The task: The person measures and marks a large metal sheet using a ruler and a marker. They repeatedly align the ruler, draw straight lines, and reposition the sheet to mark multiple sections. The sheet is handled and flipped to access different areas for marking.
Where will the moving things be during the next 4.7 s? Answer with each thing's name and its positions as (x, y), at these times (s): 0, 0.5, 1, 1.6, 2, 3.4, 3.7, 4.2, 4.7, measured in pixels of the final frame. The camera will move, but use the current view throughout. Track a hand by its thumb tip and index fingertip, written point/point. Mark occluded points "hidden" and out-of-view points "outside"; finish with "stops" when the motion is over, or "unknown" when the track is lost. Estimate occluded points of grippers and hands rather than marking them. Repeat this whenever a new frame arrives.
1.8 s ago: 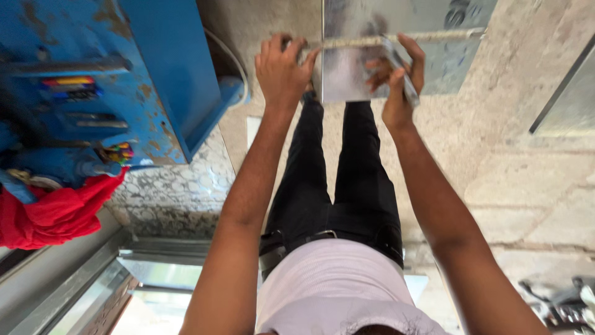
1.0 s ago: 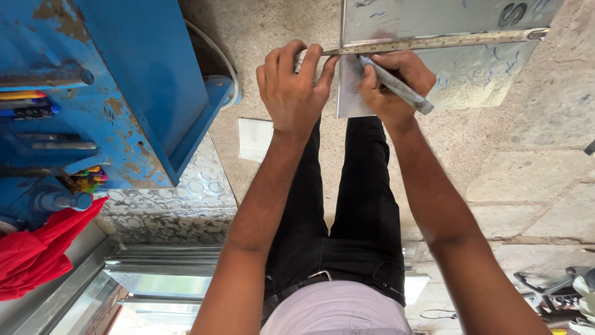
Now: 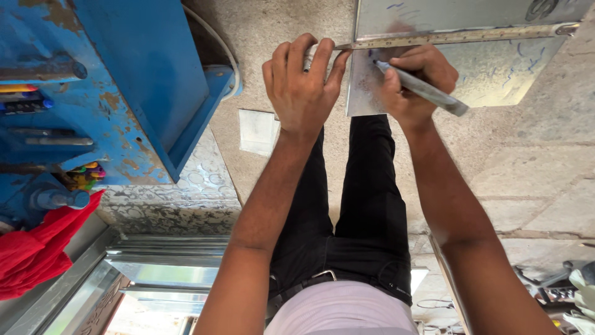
grey marker with blue tip: (421, 88) (406, 90) (421, 92) (416, 85) (404, 82) (400, 91) (403, 90) (409, 85) (396, 83)
right hand: (393, 62)/(395, 65) (390, 62)/(402, 52) (394, 68)/(399, 68) (390, 62)/(401, 52) (368, 63)/(378, 51) (379, 65)/(385, 68) (385, 62)/(392, 64) (395, 54)/(398, 64) (374, 54)/(384, 60)

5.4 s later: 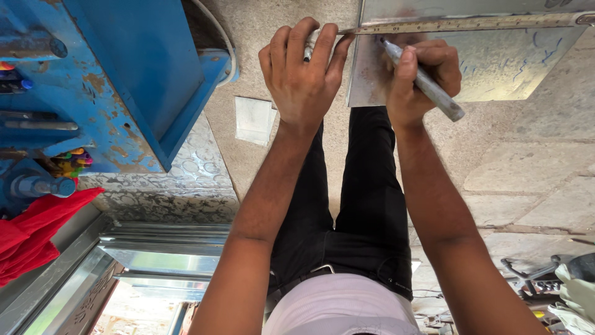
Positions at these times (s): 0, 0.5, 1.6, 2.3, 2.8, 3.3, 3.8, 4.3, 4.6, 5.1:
small tape measure: (312, 41) (312, 40) (314, 41) (313, 43) (299, 50) (325, 89) (379, 118) (454, 108) (493, 69) (497, 104)
grey marker with blue tip: (424, 82) (411, 78) (413, 79) (420, 87) (418, 161) (432, 207) (564, 215) outside outside outside
left hand: (351, 39)/(330, 25) (348, 37)/(329, 24) (349, 39)/(331, 27) (348, 41)/(333, 27) (325, 45)/(311, 35) (342, 82)/(335, 82) (395, 110)/(376, 77) (467, 113)/(468, 100) (518, 67)/(511, 55) (522, 114)/(503, 94)
right hand: (412, 53)/(414, 62) (395, 44)/(400, 56) (397, 45)/(402, 57) (402, 57)/(406, 66) (399, 138)/(405, 139) (415, 201)/(421, 185) (559, 201)/(591, 196) outside outside outside

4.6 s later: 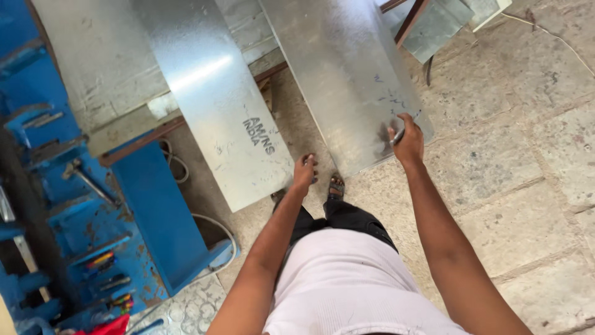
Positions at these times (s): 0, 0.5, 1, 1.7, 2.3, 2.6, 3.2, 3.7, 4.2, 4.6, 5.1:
small tape measure: (309, 163) (332, 175) (327, 180) (328, 184) (308, 180) (309, 179) (285, 179) (280, 180) (276, 179) (260, 185) (214, 186)
grey marker with blue tip: (400, 133) (405, 136) (390, 156) (380, 134) (379, 131) (373, 136) (369, 148) (373, 153) (368, 152) (354, 158) (308, 175)
metal sheet with blue handwriting: (344, 74) (336, 59) (283, 54) (309, 42) (310, 48) (286, 62) (216, 78) (181, 113) (174, 137) (105, 170) outside
left hand: (312, 157)/(314, 156) (343, 171)/(336, 171) (338, 181)/(330, 183) (344, 182)/(332, 180) (319, 174)/(314, 175) (318, 169)/(312, 172) (291, 169)/(294, 179) (285, 168)/(292, 176) (283, 167)/(287, 175) (264, 175)/(270, 183) (215, 176)/(223, 184)
right hand: (390, 130)/(400, 116) (392, 137)/(405, 122) (377, 152)/(388, 138) (370, 132)/(376, 122) (365, 128)/(373, 119) (362, 133)/(368, 127) (357, 140)/(363, 134) (358, 149)/(370, 143) (356, 151)/(365, 144) (341, 159)/(350, 153) (295, 174)/(302, 169)

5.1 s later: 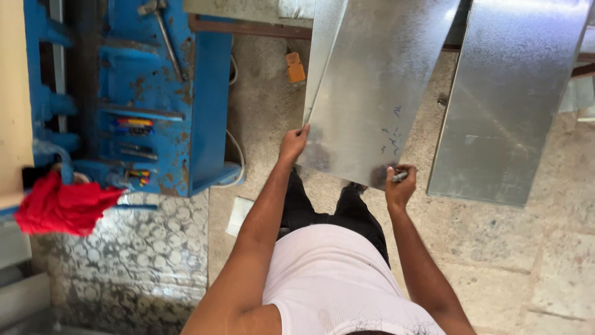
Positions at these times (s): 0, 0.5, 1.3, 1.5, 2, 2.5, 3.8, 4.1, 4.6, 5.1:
small tape measure: (299, 133) (299, 133) (308, 139) (332, 157) (380, 173) (378, 176) (368, 165) (368, 166) (366, 166) (349, 160)
grey marker with blue tip: (402, 176) (405, 172) (413, 173) (443, 183) (504, 193) (502, 190) (473, 193) (474, 192) (478, 192) (462, 190)
metal sheet with blue handwriting: (377, 79) (378, 70) (385, 85) (402, 99) (442, 126) (440, 122) (435, 95) (435, 92) (434, 103) (423, 88)
metal sheet stamped AM/NS INDIA: (323, 42) (323, 42) (323, 42) (323, 42) (323, 42) (323, 42) (323, 42) (323, 42) (349, 78) (448, 138)
left hand: (308, 126)/(305, 135) (310, 126)/(306, 134) (324, 141)/(313, 138) (349, 163)/(336, 154) (393, 177)/(383, 173) (394, 179)/(385, 173) (382, 169)/(375, 162) (381, 169)/(375, 163) (381, 168)/(371, 161) (363, 161)/(356, 158)
right hand: (389, 168)/(399, 168) (393, 166)/(403, 166) (398, 169)/(407, 170) (430, 176)/(438, 178) (492, 186)/(501, 191) (492, 182)/(502, 185) (462, 185)/(473, 189) (462, 185)/(473, 188) (466, 184)/(477, 189) (450, 183)/(459, 186)

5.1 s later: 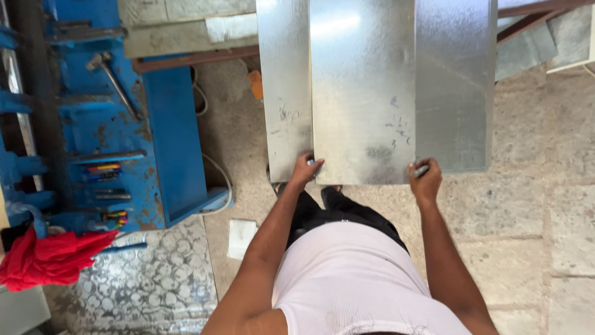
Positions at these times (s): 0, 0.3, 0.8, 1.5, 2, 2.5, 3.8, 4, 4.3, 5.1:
small tape measure: (311, 162) (297, 156) (299, 157) (289, 171) (287, 167) (292, 168) (293, 167) (289, 164) (288, 165) (296, 169)
grey marker with blue tip: (422, 170) (405, 169) (406, 164) (388, 174) (380, 175) (387, 174) (398, 177) (396, 181) (387, 177) (389, 171)
metal sheet with blue handwriting: (363, 79) (354, 59) (348, 57) (338, 107) (338, 114) (344, 96) (344, 108) (341, 109) (338, 121) (341, 89)
left hand: (323, 160)/(319, 158) (312, 154)/(306, 153) (313, 156)/(306, 155) (301, 168)/(295, 168) (300, 164)/(294, 165) (305, 166)/(296, 165) (306, 165)/(296, 168) (303, 163)/(295, 164) (301, 160)/(291, 162) (305, 166)/(296, 162)
right hand: (410, 165)/(419, 167) (394, 166)/(402, 166) (395, 162)/(403, 162) (378, 171)/(387, 171) (374, 171)/(382, 172) (378, 170)/(387, 169) (389, 172)/(394, 171) (390, 176)/(395, 174) (378, 176)/(386, 172) (380, 166)/(389, 160)

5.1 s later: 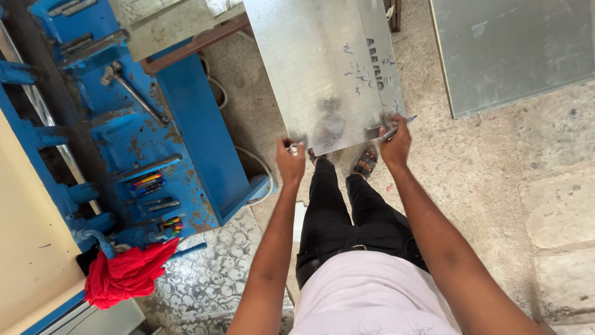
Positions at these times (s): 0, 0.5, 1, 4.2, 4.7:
small tape measure: (293, 148) (349, 144) (269, 129) hidden hidden
grey marker with blue tip: (393, 130) (370, 149) (392, 106) (392, 92) (304, 108)
metal sheet with blue handwriting: (314, 56) (309, 94) stops
left hand: (301, 144)/(292, 141) (358, 146)/(347, 125) (282, 125)/(279, 121) unknown
right hand: (382, 128)/(391, 119) (354, 143)/(358, 139) (376, 99)/(387, 97) (377, 77)/(374, 74) (288, 102)/(291, 99)

